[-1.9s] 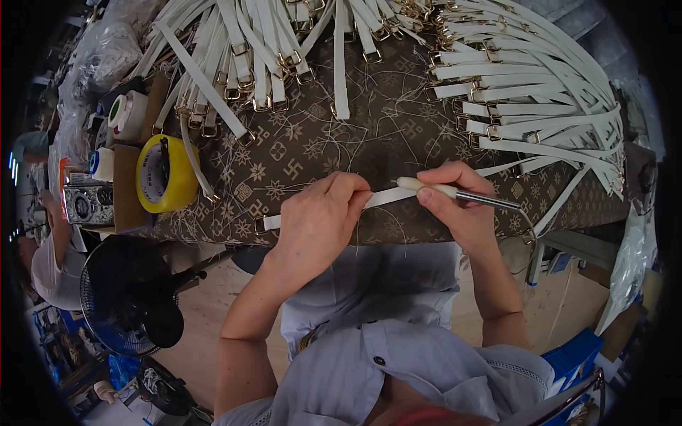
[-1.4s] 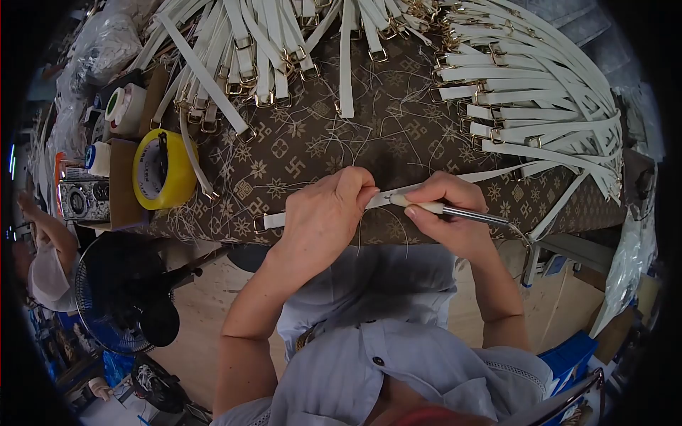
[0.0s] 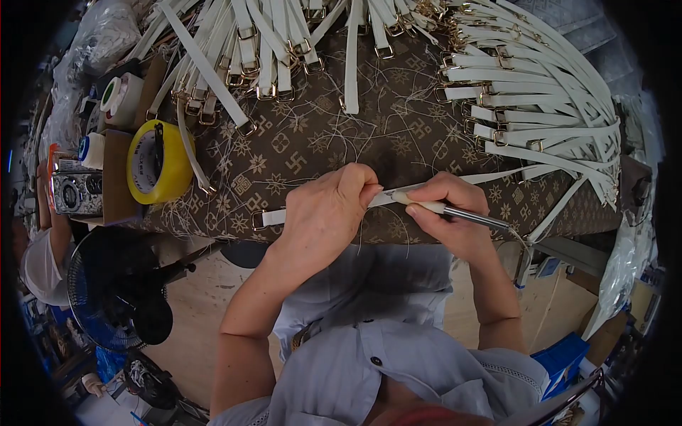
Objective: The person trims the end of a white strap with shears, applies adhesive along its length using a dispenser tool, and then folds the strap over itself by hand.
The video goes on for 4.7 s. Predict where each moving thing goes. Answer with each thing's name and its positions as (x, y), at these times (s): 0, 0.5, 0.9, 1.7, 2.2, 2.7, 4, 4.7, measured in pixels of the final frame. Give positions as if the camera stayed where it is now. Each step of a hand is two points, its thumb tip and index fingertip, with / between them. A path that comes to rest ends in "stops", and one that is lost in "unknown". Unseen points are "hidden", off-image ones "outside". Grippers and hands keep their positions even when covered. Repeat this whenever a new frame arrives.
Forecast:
metal pen tool with cream tip and cord: (449, 211) (449, 210) (461, 203) (460, 205) (453, 217) (419, 212) stops
white strap with gold buckles: (410, 192) (411, 191) (406, 193) (409, 194) (403, 194) (393, 193) stops
right hand: (408, 209)/(411, 196) (408, 209)/(410, 196) (420, 203)/(421, 190) (419, 203)/(418, 191) (409, 216)/(408, 204) (378, 216)/(378, 202) stops

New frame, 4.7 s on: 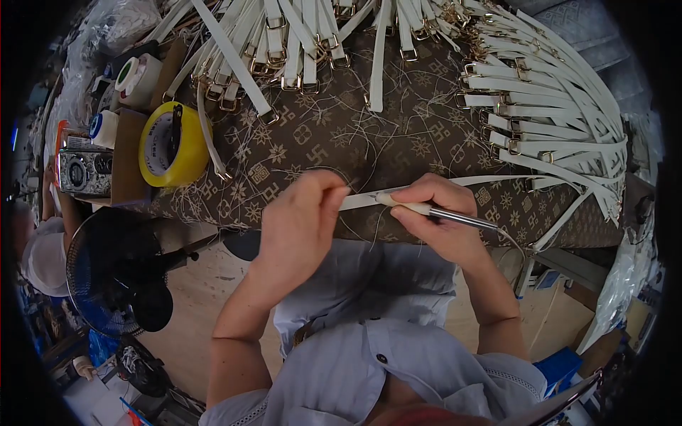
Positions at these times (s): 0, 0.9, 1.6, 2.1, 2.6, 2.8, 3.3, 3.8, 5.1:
metal pen tool with cream tip and cord: (435, 212) (573, 220) (577, 222) (582, 228) (556, 214) (492, 181) (614, 219) (650, 171) (532, 256)
white strap with gold buckles: (410, 192) (422, 167) (433, 165) (460, 188) (415, 174) (409, 173) (533, 191) (600, 107) hidden
left hand: (333, 189)/(323, 181) (229, 203)/(231, 206) (202, 193)/(201, 199) (223, 196)/(242, 177) (225, 197)/(245, 178) (221, 197)/(242, 178) (267, 180)/(275, 171) (470, 140)/(492, 106) (446, 217)/(442, 174)
right hand: (395, 212)/(395, 197) (574, 198)/(570, 177) (573, 191)/(577, 177) (579, 206)/(584, 192) (545, 179)/(550, 160) (475, 163)/(481, 142) (603, 186)/(619, 170) unknown

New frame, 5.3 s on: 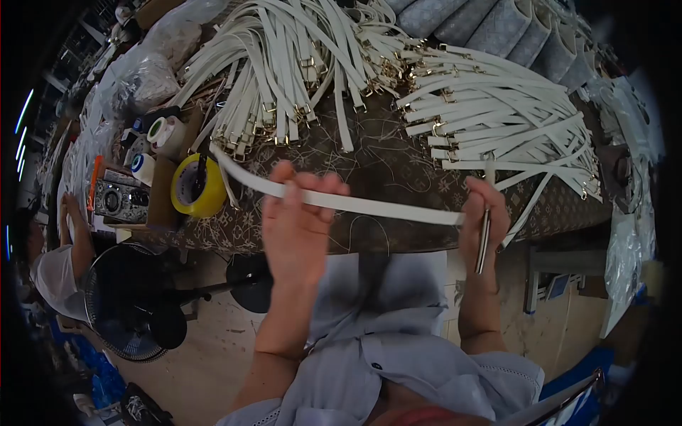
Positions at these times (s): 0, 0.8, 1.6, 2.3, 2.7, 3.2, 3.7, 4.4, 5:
metal pen tool with cream tip and cord: (487, 215) (503, 206) (434, 194) (438, 199) stops
white strap with gold buckles: (360, 206) (354, 199) (388, 207) (397, 204) stops
left hand: (291, 193)/(289, 169) (268, 206)/(268, 190) (337, 210)/(339, 203) (357, 214)/(354, 211) (336, 206)/(337, 201) (369, 214)/(368, 206) (353, 206)/(349, 197) (325, 179)/(323, 177) (353, 208)/(352, 206)
right hand: (469, 193)/(468, 181) (494, 181)/(494, 168) (416, 181)/(406, 177) (423, 188)/(412, 183) stops

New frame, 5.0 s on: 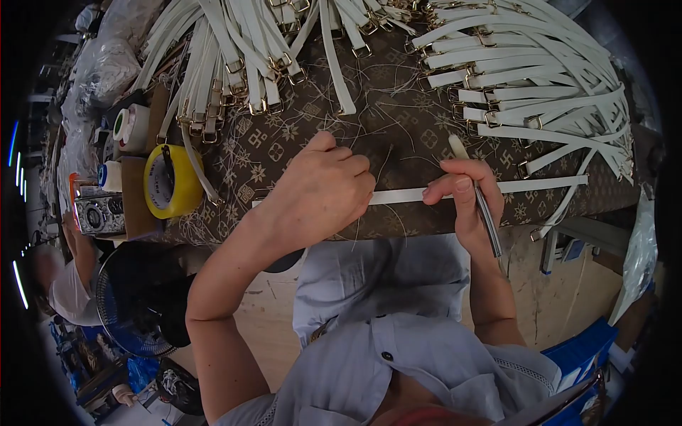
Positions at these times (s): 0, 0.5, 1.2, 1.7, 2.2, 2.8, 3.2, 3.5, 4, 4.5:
metal pen tool with cream tip and cord: (478, 195) (481, 198) (480, 195) (478, 197) (478, 195) (480, 195) (474, 195) (448, 215) (413, 225) (413, 224)
white strap with gold buckles: (421, 195) (427, 195) (428, 195) (421, 195) (422, 195) (424, 196) (418, 195) (415, 201) (405, 201) (400, 204)
left hand: (359, 193)/(357, 193) (353, 204)/(355, 201) (339, 199)/(343, 196) (345, 205)/(352, 187) (329, 198)/(329, 188) (342, 197)/(345, 194) (337, 200)/(341, 194) (341, 205)/(344, 199) (338, 218)/(338, 210) (295, 217)/(299, 196)
right hand: (458, 180)/(441, 162) (457, 180)/(441, 163) (457, 179)/(440, 162) (455, 179)/(438, 162) (456, 179)/(439, 163) (457, 178)/(440, 161) (451, 178)/(435, 163) (412, 205)/(410, 185) (379, 218)/(378, 202) (379, 216)/(378, 203)

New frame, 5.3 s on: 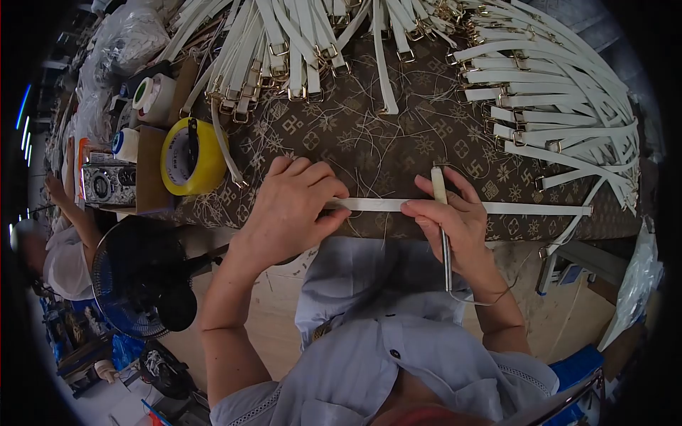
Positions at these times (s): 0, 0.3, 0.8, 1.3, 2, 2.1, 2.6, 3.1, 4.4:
left hand: (338, 211)/(340, 200) (340, 213)/(335, 204) (347, 211)/(346, 201) (376, 214)/(374, 199) (376, 203)/(379, 199) (377, 203)/(379, 199) (370, 213)/(373, 208) (363, 234)/(348, 218) (353, 228)/(349, 225)

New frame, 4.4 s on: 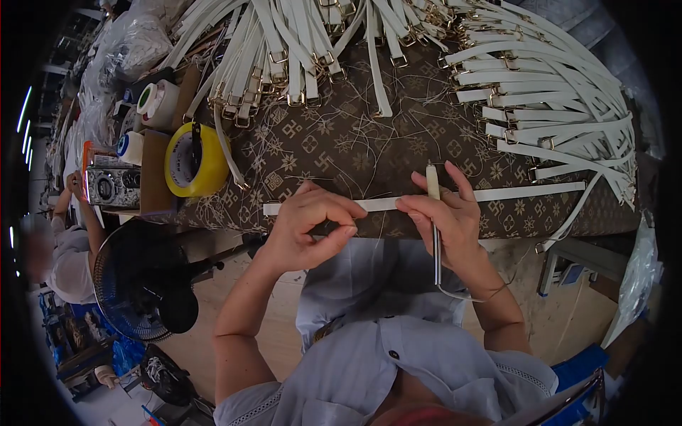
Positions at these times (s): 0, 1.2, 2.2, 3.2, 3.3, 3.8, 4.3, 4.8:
metal pen tool with cream tip and cord: (436, 224) (424, 217) (426, 230) (425, 205) (427, 202) (421, 178) (409, 169) (411, 169)
white strap with gold buckles: (424, 200) (416, 207) (417, 214) (420, 225) (420, 224) (419, 212) (419, 196) (421, 198)
left hand: (350, 226)/(346, 223) (362, 257)/(365, 253) (347, 237)/(347, 212) (367, 236)/(362, 226) (365, 235)/(359, 221) (363, 224)/(358, 220) (360, 211)/(362, 193) (378, 216)/(378, 200)
right hand: (407, 210)/(408, 200) (397, 213)/(388, 202) (403, 231)/(389, 225) (380, 220)/(385, 201) (383, 212)/(389, 196) (382, 190)/(386, 163) (381, 175)/(378, 149) (383, 174)/(380, 147)

